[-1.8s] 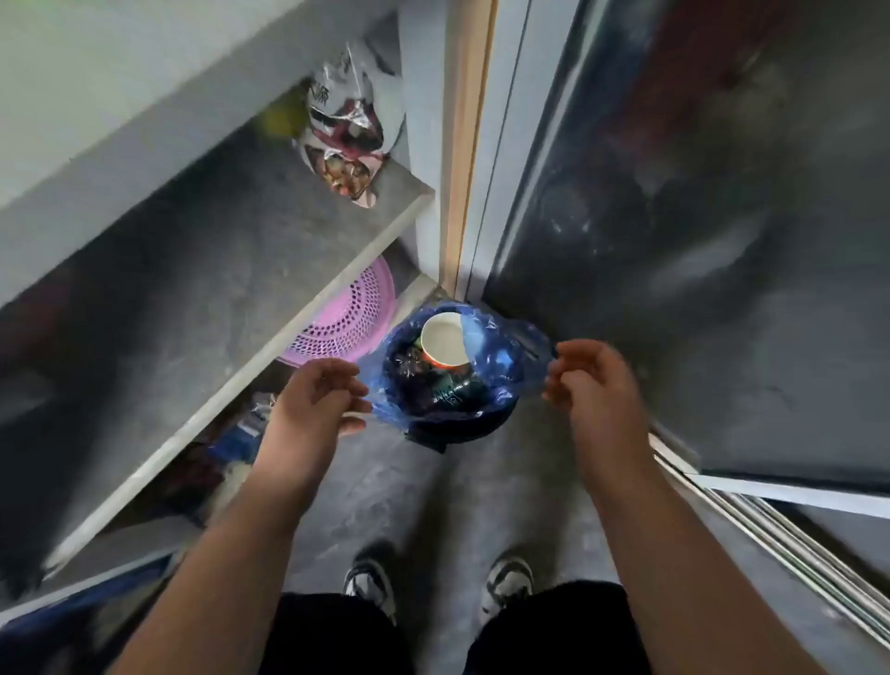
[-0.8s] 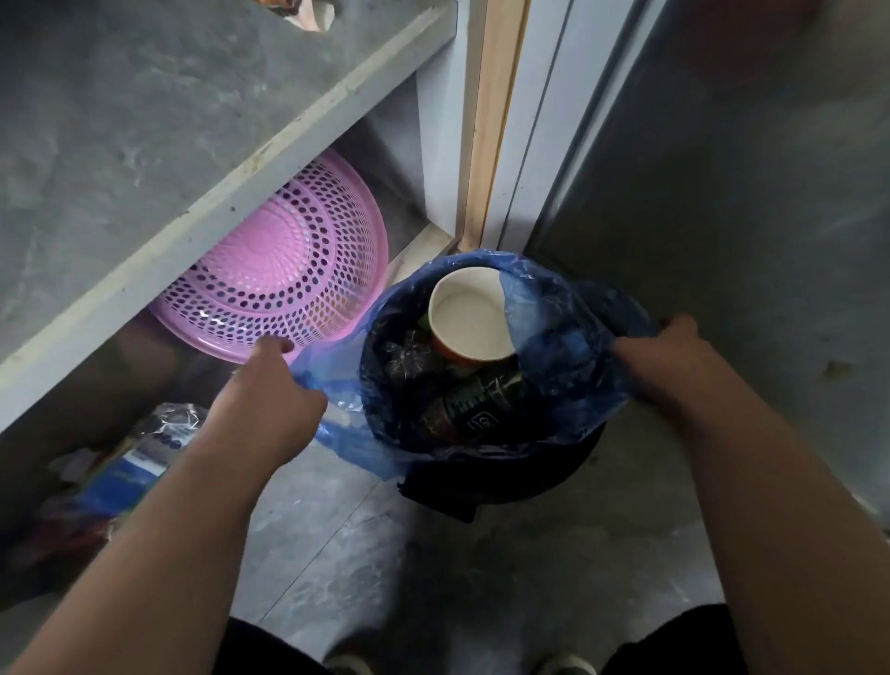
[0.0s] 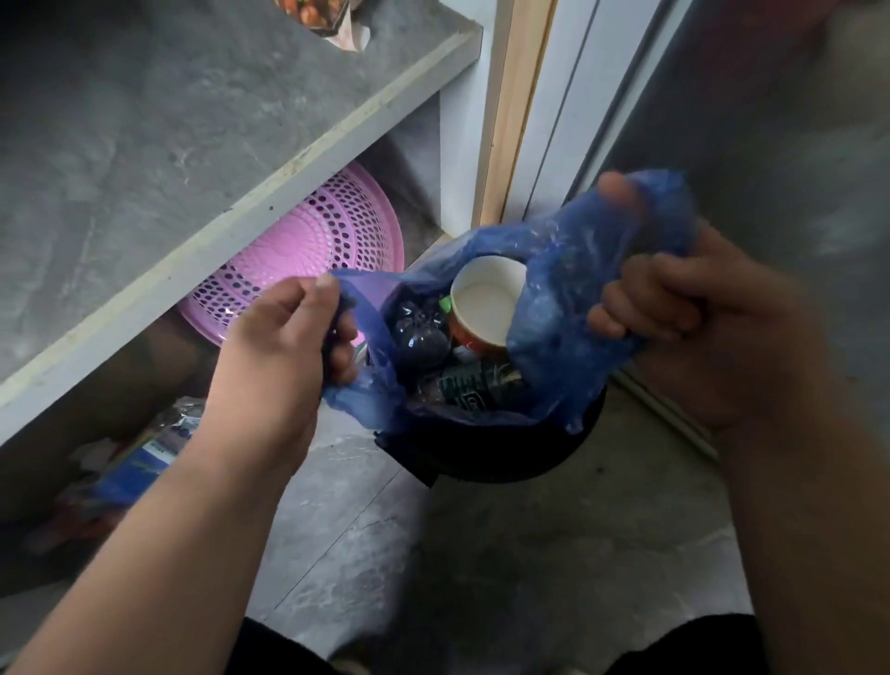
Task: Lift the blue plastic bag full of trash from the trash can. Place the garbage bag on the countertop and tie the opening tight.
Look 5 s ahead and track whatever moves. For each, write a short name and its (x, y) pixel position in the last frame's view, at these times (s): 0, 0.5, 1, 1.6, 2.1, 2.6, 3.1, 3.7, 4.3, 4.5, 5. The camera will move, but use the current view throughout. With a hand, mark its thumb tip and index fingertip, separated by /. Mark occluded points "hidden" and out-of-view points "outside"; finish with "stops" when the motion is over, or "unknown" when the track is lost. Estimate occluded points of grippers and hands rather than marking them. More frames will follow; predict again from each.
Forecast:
blue plastic garbage bag: (489, 327) (497, 336) (548, 346) hidden hidden hidden hidden hidden hidden hidden hidden
left hand: (329, 281)/(350, 311) (364, 307)/(367, 309) (345, 237)/(375, 229) unknown
right hand: (644, 279)/(591, 205) (644, 268)/(630, 255) (734, 185)/(656, 161) unknown

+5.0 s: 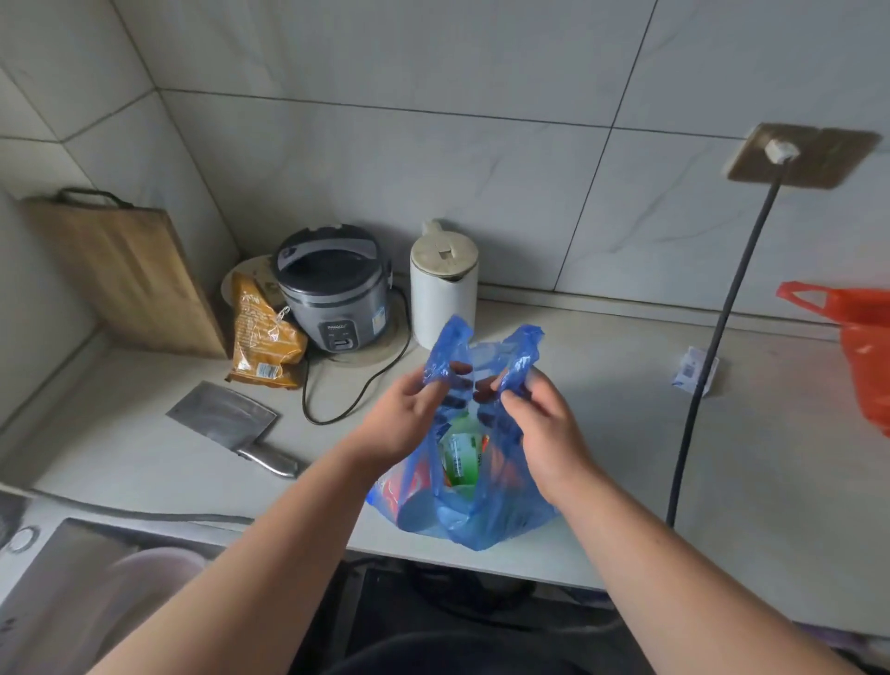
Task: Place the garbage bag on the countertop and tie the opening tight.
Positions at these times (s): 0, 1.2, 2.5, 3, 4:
blue plastic garbage bag: (469, 457) (455, 473) (457, 488) (438, 458) (446, 481)
left hand: (445, 382)/(465, 378) (442, 386)/(442, 398) (464, 410)/(434, 402) (347, 403)/(336, 408) (443, 400)/(462, 409)
right hand: (500, 397)/(489, 391) (490, 388)/(480, 379) (462, 428)/(454, 405) (570, 427)/(562, 429) (485, 376)/(472, 372)

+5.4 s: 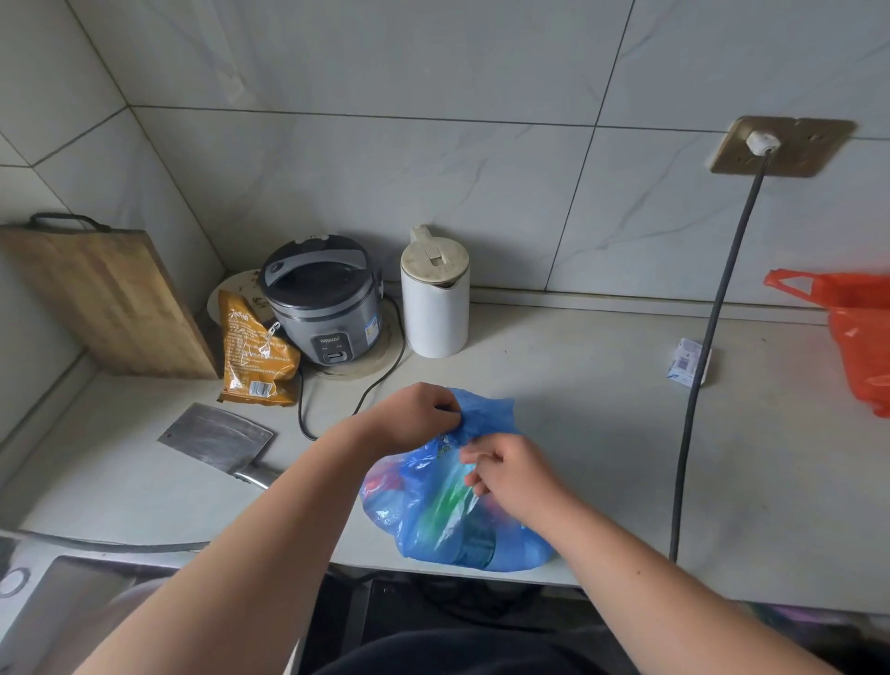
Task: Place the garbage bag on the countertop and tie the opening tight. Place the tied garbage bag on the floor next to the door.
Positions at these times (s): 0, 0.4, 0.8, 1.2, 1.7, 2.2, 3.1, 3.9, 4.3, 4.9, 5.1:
blue plastic garbage bag: (452, 490) (452, 489) (452, 489) (453, 487) (448, 477) (457, 459) (461, 472) (468, 484) (504, 539) outside outside
left hand: (449, 419)/(453, 428) (448, 421)/(469, 411) (411, 396)/(437, 388) (376, 427)/(391, 419) (401, 389)/(417, 394) (381, 387)/(392, 384) (375, 409)/(379, 412) (480, 383)/(475, 388) (546, 419)/(542, 417) outside outside
right hand: (482, 457)/(458, 459) (471, 437)/(474, 454) (497, 449)/(500, 459) (535, 492)/(539, 503) (513, 441)/(507, 449) (543, 440)/(525, 428) (553, 450)/(551, 453) (525, 410)/(519, 416) (571, 441)/(560, 439) outside outside

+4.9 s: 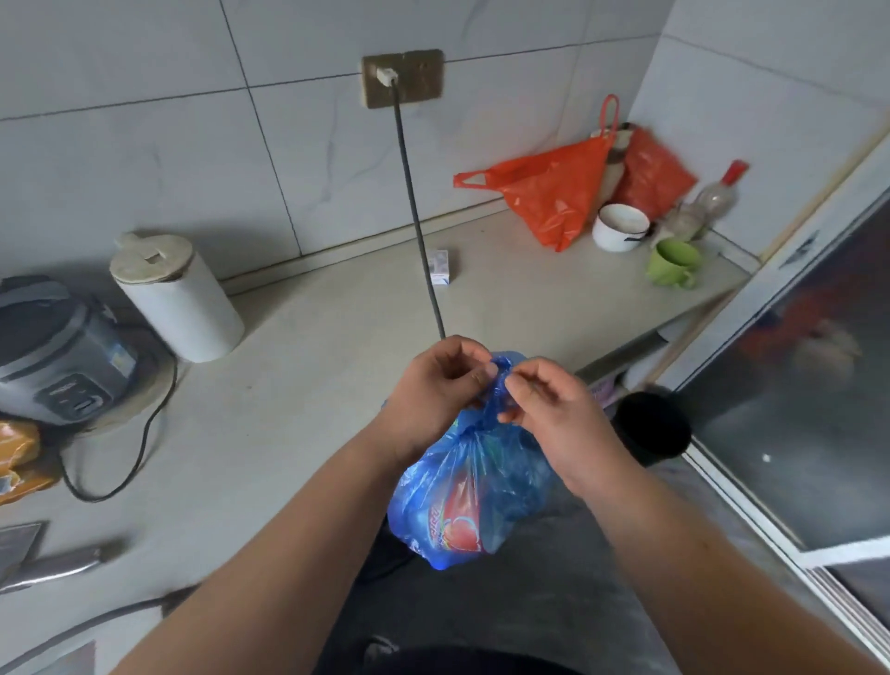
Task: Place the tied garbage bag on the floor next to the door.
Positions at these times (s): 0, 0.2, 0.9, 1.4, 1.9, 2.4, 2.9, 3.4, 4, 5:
blue plastic garbage bag: (466, 480) (582, 525) outside outside outside (832, 544) (805, 529) (810, 526) (780, 533) outside
left hand: (488, 371)/(489, 370) (598, 399)/(613, 393) outside outside outside (802, 513)/(813, 514) (786, 515)/(796, 514) (789, 511)/(797, 512) (775, 506)/(783, 506) outside
right hand: (505, 378)/(501, 383) (685, 435)/(686, 441) outside outside outside (840, 545)/(841, 541) (820, 532)/(820, 532) (822, 527)/(821, 527) (802, 546)/(798, 547) outside

